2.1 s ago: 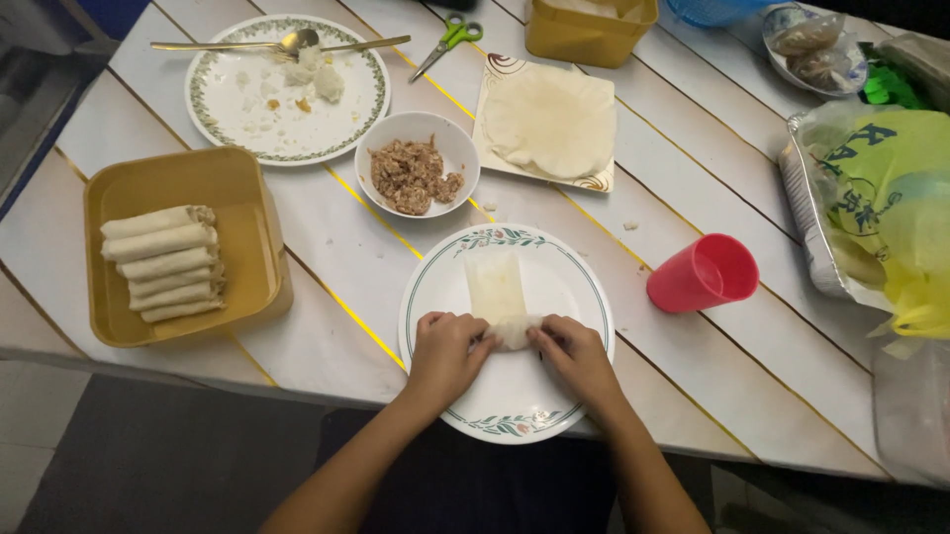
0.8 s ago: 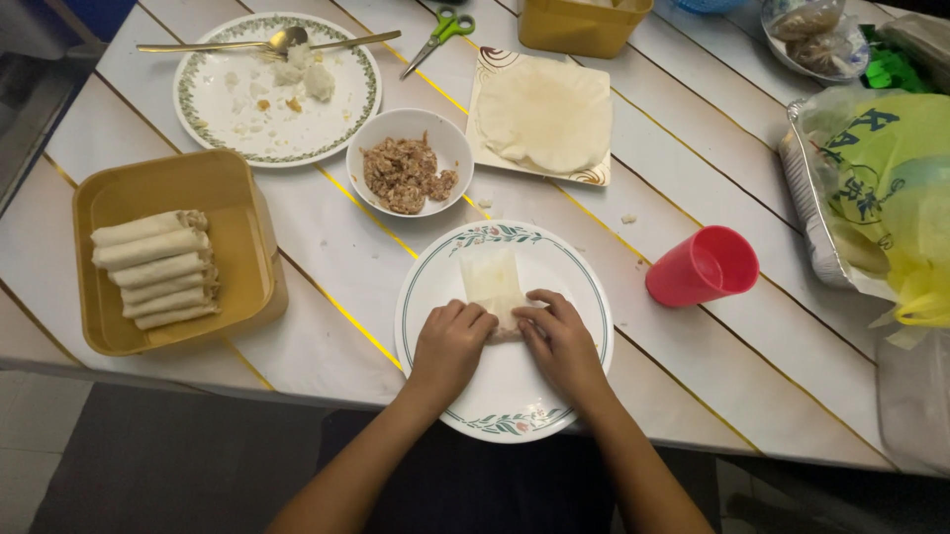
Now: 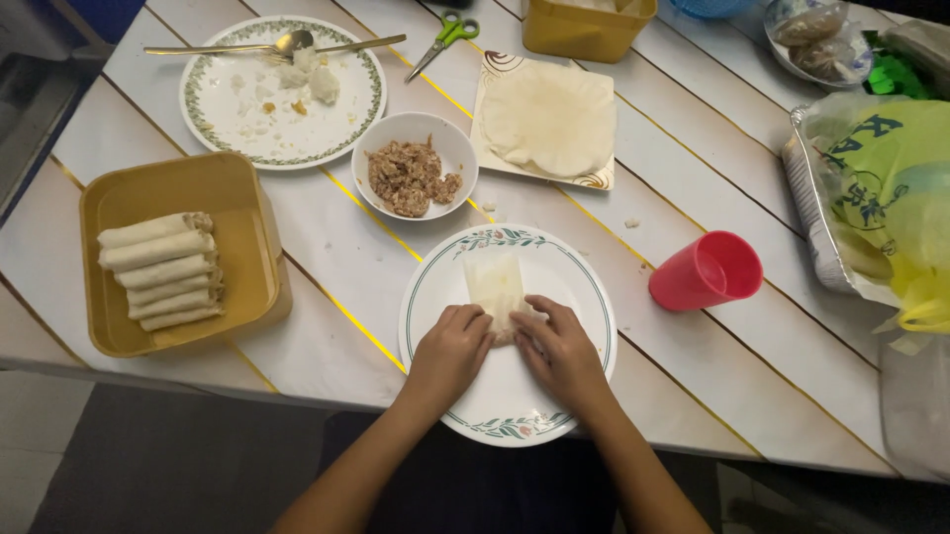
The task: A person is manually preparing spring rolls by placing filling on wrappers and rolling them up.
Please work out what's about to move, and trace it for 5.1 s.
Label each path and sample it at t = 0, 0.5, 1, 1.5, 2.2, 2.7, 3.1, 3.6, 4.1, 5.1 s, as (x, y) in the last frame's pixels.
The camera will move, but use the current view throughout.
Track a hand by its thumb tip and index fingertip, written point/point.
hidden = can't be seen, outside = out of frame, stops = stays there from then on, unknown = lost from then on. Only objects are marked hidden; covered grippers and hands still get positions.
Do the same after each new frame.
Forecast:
spring roll: (500, 322) (500, 323) (501, 322) (501, 326) (503, 320) (502, 315) (501, 313) (501, 305) stops
left hand: (490, 335)/(489, 319) (483, 314)/(473, 306) (502, 338)/(503, 318) (500, 347)/(500, 322) (497, 335)/(497, 329) (495, 321)/(492, 317) (496, 325)/(496, 317) (492, 309)/(489, 309) (495, 305)/(497, 300) (499, 323)/(497, 294)
right hand: (519, 337)/(515, 315) (516, 338)/(519, 299) (517, 338)/(515, 314) (512, 341)/(505, 326) (511, 333)/(508, 324) (516, 324)/(512, 313) (520, 323)/(509, 311) (520, 314)/(513, 306) (521, 296)/(512, 289) (518, 315)/(507, 302)

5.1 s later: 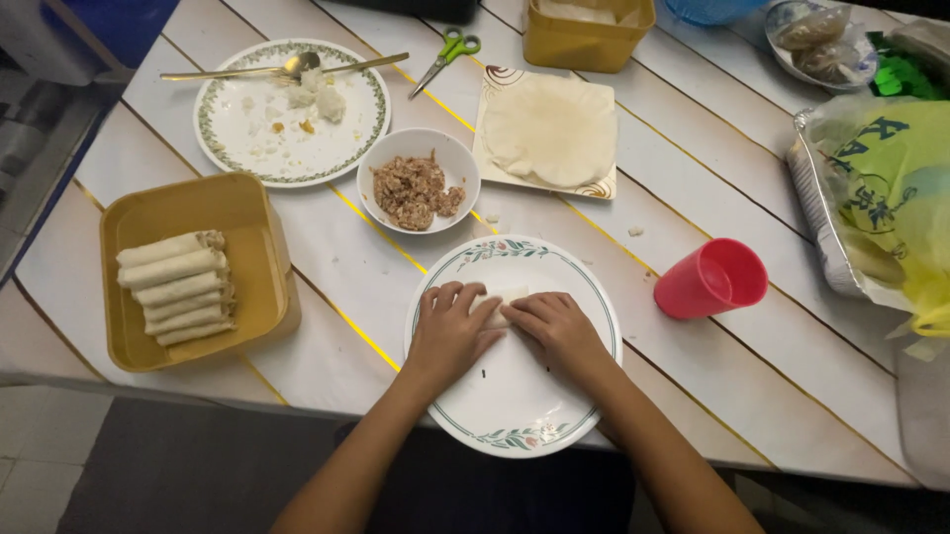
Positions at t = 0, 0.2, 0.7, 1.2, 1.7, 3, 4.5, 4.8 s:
spring roll: (500, 311) (500, 314) (503, 316) (511, 324) (520, 321) (507, 351) (500, 359) (499, 356)
left hand: (499, 333)/(496, 304) (492, 322)/(495, 314) (488, 323)/(495, 316) (507, 334)/(502, 316) (512, 335)/(517, 310) (521, 351)/(522, 337) (519, 365)/(527, 345) (522, 362)/(525, 341)
right hand: (516, 325)/(505, 312) (514, 326)/(505, 311) (511, 327)/(502, 295) (531, 323)/(523, 307) (531, 329)/(529, 304) (538, 365)/(542, 364) (529, 374)/(520, 348) (529, 365)/(515, 347)

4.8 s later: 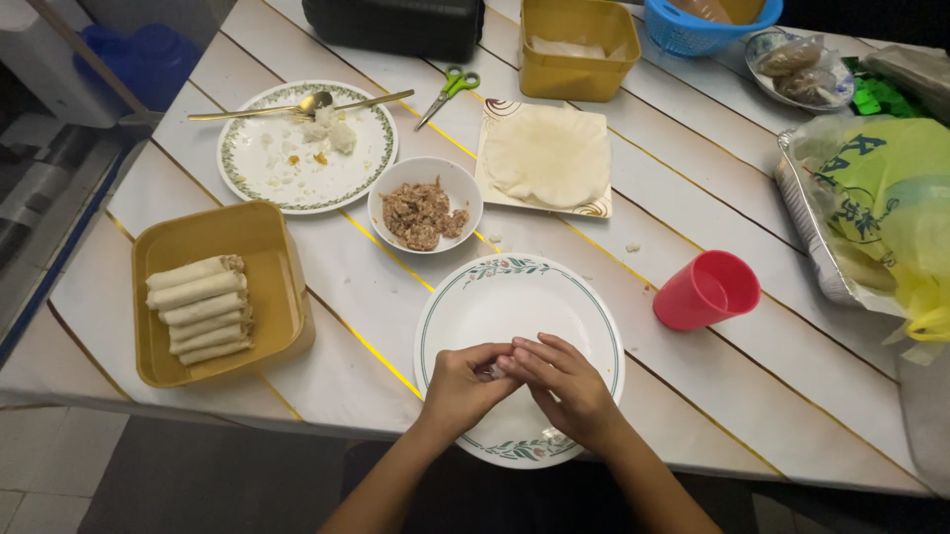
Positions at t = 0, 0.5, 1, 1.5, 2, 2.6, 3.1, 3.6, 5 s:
spring roll: (500, 366) (508, 360) (516, 356) (520, 364) (521, 369) (525, 370) (518, 369) (513, 373) (515, 384)
left hand: (522, 372)/(525, 352) (525, 369)/(524, 349) (516, 372)/(516, 347) (518, 379)/(518, 359) (520, 383)/(519, 369) (521, 383)/(522, 375) (531, 381)/(531, 352) (526, 384)/(526, 359) (532, 398)/(533, 371)
right hand: (529, 374)/(514, 356) (526, 368)/(526, 349) (540, 377)/(557, 342) (546, 376)/(576, 327) (546, 378)/(587, 310) (549, 386)/(587, 310) (542, 377)/(570, 336) (559, 367)/(550, 359) (572, 363)/(557, 354)

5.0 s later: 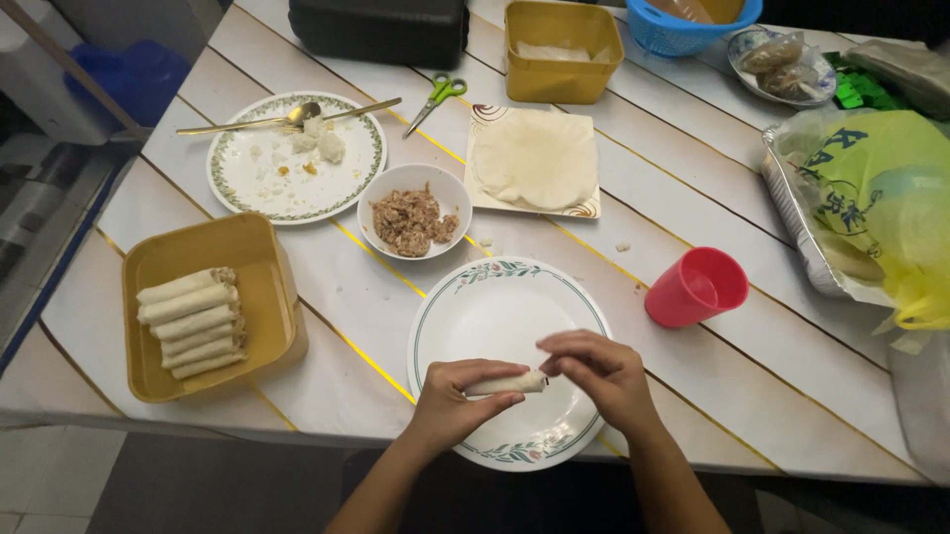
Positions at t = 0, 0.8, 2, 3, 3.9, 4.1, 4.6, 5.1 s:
spring roll: (506, 384) (500, 385) (520, 373) (527, 386) stops
left hand: (523, 397)/(524, 370) (517, 397)/(517, 373) (516, 388)/(511, 372) (499, 388)/(509, 379) (497, 379)/(501, 375) (499, 378)/(497, 376) (498, 382)/(504, 379) (495, 385)/(496, 381)
right hand: (561, 361)/(546, 353) (532, 384)/(531, 378) (529, 397)/(529, 367) (536, 396)/(529, 383) (534, 392)/(530, 375) (534, 389)/(530, 375) (538, 394)/(535, 381) (532, 393)/(527, 380)

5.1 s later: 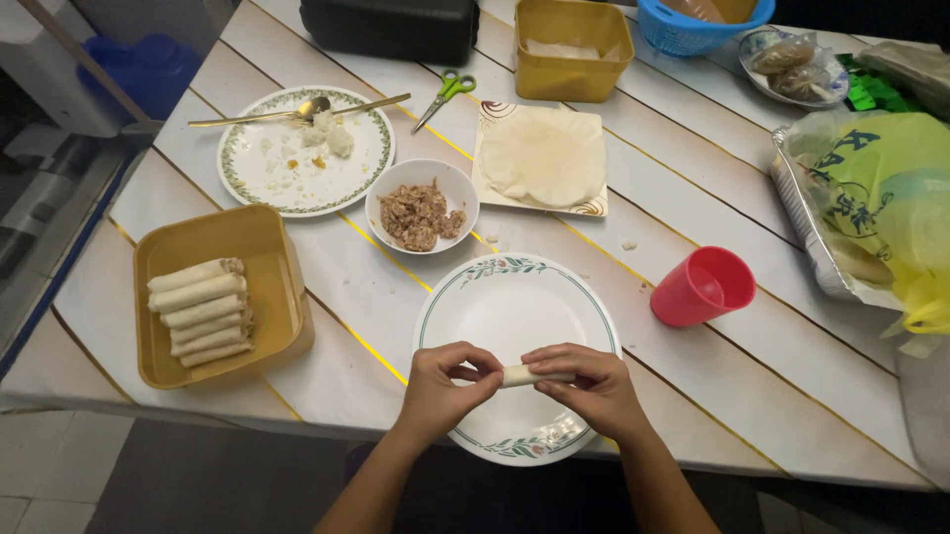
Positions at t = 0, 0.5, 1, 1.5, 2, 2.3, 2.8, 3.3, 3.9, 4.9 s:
spring roll: (536, 375) (532, 375) (523, 365) (501, 364) (365, 365) (208, 279) (177, 286) stops
round spring roll wrapper: (542, 156) (542, 156) (542, 156) (542, 156) (542, 156) (542, 156) (542, 156) (542, 156) (542, 156) (575, 143)
left hand: (500, 378)/(501, 374) (500, 378)/(505, 371) (503, 397)/(495, 338) (493, 377)/(490, 352) (349, 391)/(310, 330) (264, 426)/(221, 395) (269, 430)/(212, 407) (403, 290)/(339, 262) (395, 199)/(361, 189) (435, 212)/(441, 189)
right hand: (537, 386)/(532, 373) (536, 389)/(530, 375) (525, 381)/(527, 367) (521, 377)/(516, 357) (388, 373)/(369, 357) (230, 286)/(216, 267) (215, 265)/(197, 223) (519, 268)/(511, 256) (547, 263)/(539, 246) (637, 134)/(625, 140)

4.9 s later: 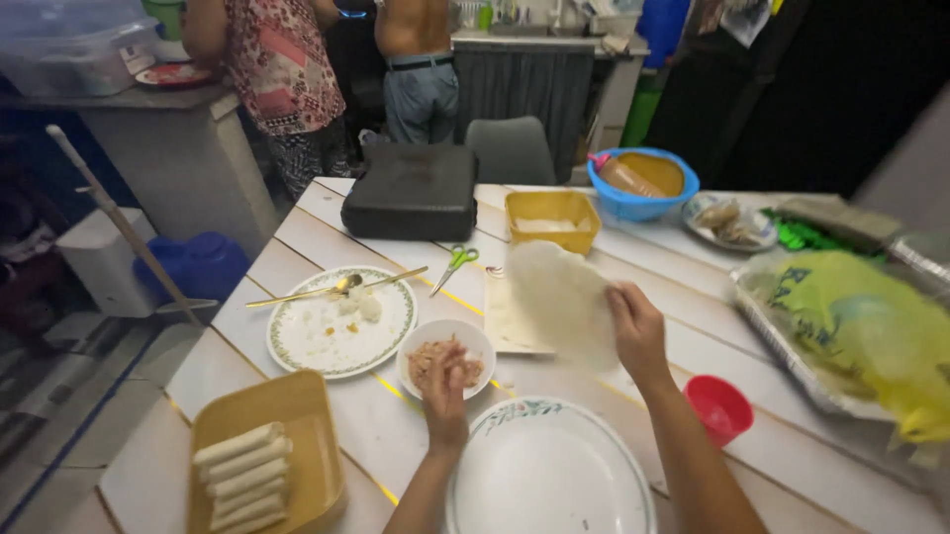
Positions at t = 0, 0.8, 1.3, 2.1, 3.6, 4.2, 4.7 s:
round spring roll wrapper: (564, 304) (554, 415) (547, 390) (557, 388) (538, 391) stops
left hand: (453, 369)/(457, 348) (503, 387)/(509, 384) (517, 386)/(525, 375) (501, 392)/(501, 367) (537, 408)/(536, 397) (522, 419)/(526, 422) (514, 415)/(515, 424)
right hand: (611, 293)/(603, 298) (517, 429)/(527, 389) (516, 437)/(526, 378) (616, 360)/(607, 342) (531, 412)/(532, 407) (539, 405)/(539, 400) (530, 430)/(529, 411)

